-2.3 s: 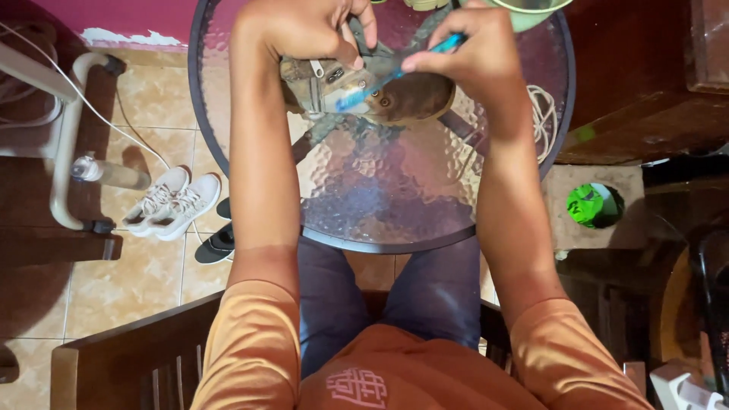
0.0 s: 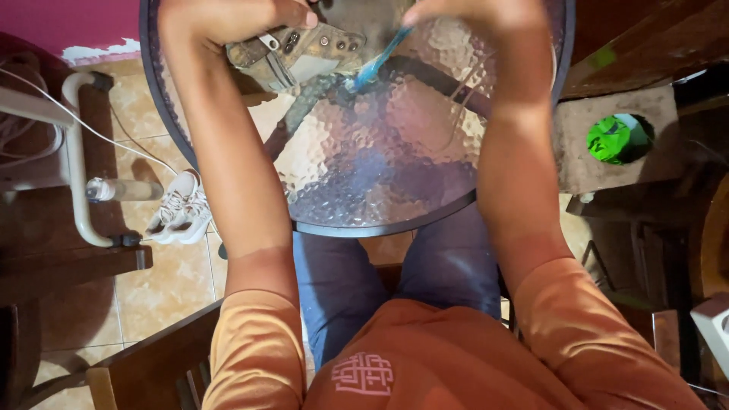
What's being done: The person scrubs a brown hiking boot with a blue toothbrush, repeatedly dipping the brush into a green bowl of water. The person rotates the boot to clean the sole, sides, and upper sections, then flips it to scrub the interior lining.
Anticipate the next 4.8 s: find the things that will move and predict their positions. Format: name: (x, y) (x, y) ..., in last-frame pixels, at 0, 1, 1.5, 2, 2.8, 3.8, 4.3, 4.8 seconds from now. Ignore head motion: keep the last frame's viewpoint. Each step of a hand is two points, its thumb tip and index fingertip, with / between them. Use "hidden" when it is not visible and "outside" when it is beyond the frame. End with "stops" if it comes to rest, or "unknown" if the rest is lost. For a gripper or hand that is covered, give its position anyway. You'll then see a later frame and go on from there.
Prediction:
brown hiking boot: hidden (307, 20) (308, 15) (303, 9) (330, 49) (332, 56) (338, 53) (339, 48)
blue toothbrush: (390, 49) outside outside outside outside outside outside outside
right hand: (401, 18)/(421, 1) outside outside outside outside outside outside outside

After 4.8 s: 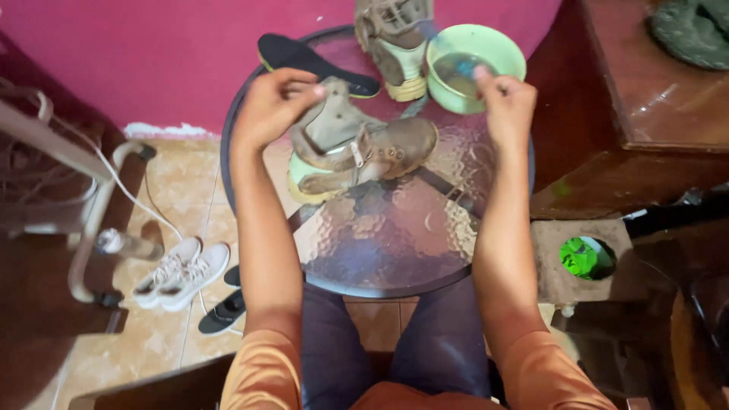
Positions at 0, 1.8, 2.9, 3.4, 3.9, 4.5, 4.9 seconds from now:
brown hiking boot: (355, 148) (335, 191) (305, 214) (337, 182) (338, 193) (335, 202) (356, 202)
blue toothbrush: (453, 57) (519, 118) (468, 180) (358, 156) (425, 146) (472, 193) (403, 209)
left hand: (319, 86)/(312, 81) (302, 117)/(294, 100) (267, 187)/(261, 197) (318, 178)/(309, 182) (319, 183)/(305, 192) (338, 195)/(322, 181) (377, 211)/(356, 192)
right hand: (478, 71)/(481, 101) (540, 121)/(538, 118) (470, 224)/(462, 225) (326, 219)/(352, 195) (383, 183)/(402, 179) (480, 222)/(477, 250) (416, 222)/(399, 204)

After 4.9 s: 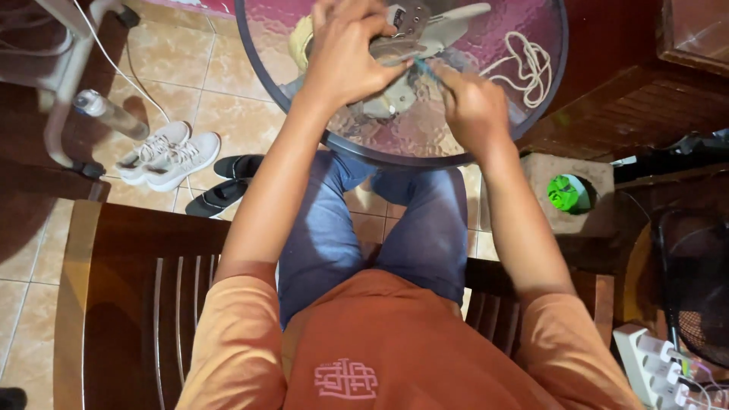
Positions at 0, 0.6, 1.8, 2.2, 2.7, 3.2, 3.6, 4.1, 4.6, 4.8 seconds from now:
brown hiking boot: (393, 46) (395, 39) (404, 36) (400, 42) (401, 39) (403, 36) (389, 36) stops
blue toothbrush: (435, 75) (419, 67) (433, 67) (425, 106) (441, 88) (452, 92) (423, 106) (429, 101) (431, 103) (443, 107)
left hand: (414, 61)/(393, 36) (400, 17)/(382, 2) (394, 38)/(391, 13) (387, 45)/(390, 19) (386, 50)/(396, 20) (395, 85)/(364, 17) (360, 87)/(349, 26) (377, 91)/(346, 26) stops
right hand: (446, 91)/(431, 69) (429, 78)/(418, 66) (460, 93)/(452, 103) (454, 113)/(434, 104) (461, 106)/(444, 94) (462, 106)/(448, 91) (444, 121)/(428, 111) (450, 119)/(436, 107) (458, 125)/(438, 116) (465, 123)/(448, 108)

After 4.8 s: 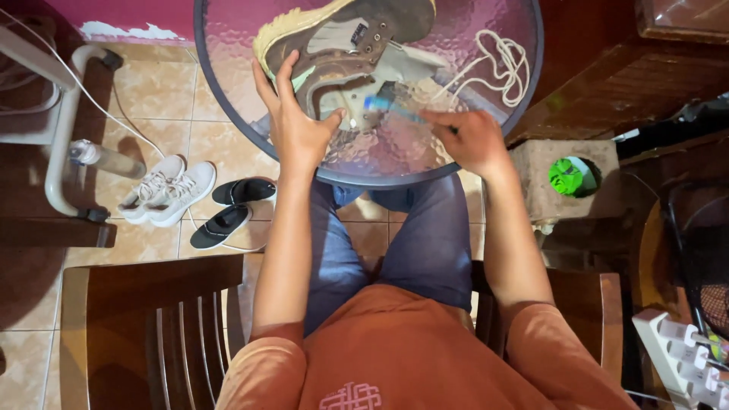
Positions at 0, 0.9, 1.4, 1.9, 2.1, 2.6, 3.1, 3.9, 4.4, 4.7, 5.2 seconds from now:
brown hiking boot: (344, 51) (351, 49) (346, 47) (349, 43) (350, 44) (361, 46) (361, 53) (361, 44) (336, 36) (325, 36) (326, 28)
blue toothbrush: (412, 115) (387, 85) (362, 106) (380, 79) (382, 76) (388, 80) (395, 85) (376, 98) (369, 63) (351, 63) (343, 73)
left hand: (342, 111)/(298, 54) (346, 111)/(303, 55) (321, 99)/(301, 51) (321, 97)/(298, 52) (325, 92)/(299, 54) (371, 120)/(325, 59) (351, 110)/(306, 59) (350, 112)/(303, 56) (298, 105)/(270, 26) (283, 85)/(257, 19) (276, 76)/(244, 20)
right hand: (437, 129)/(418, 116) (398, 100)/(401, 117) (375, 117)/(381, 128) (394, 96)/(376, 80) (402, 89)/(385, 69) (396, 88)/(396, 88) (402, 87)/(386, 73) (393, 103)/(381, 94) (391, 84)/(388, 87) (366, 74)/(367, 78) (366, 73)/(345, 73)

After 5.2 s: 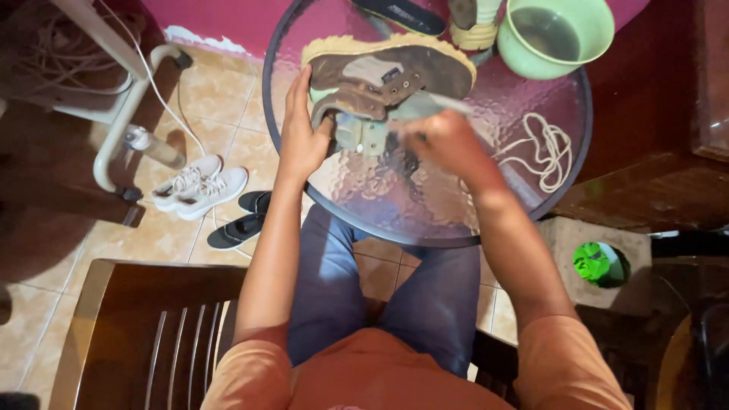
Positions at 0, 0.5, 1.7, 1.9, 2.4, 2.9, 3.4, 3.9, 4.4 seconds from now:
blue toothbrush: (387, 126) (391, 107) (393, 114) (394, 139) (380, 134) (388, 129) (400, 107) (390, 118) (397, 120)
left hand: (326, 117)/(310, 66) (335, 105)/(306, 62) (329, 109)/(313, 74) (329, 108)/(313, 74) (329, 109)/(313, 75) (330, 108)/(312, 76) (332, 108)/(316, 79) (341, 112)/(320, 85) (346, 115)/(326, 96)
right hand: (409, 131)/(389, 127) (410, 121)/(398, 124) (413, 126)/(398, 121) (408, 139)/(397, 133) (396, 145)/(383, 138) (403, 134)/(391, 128) (406, 119)/(394, 110) (393, 125)/(389, 112) (407, 133)/(400, 128)

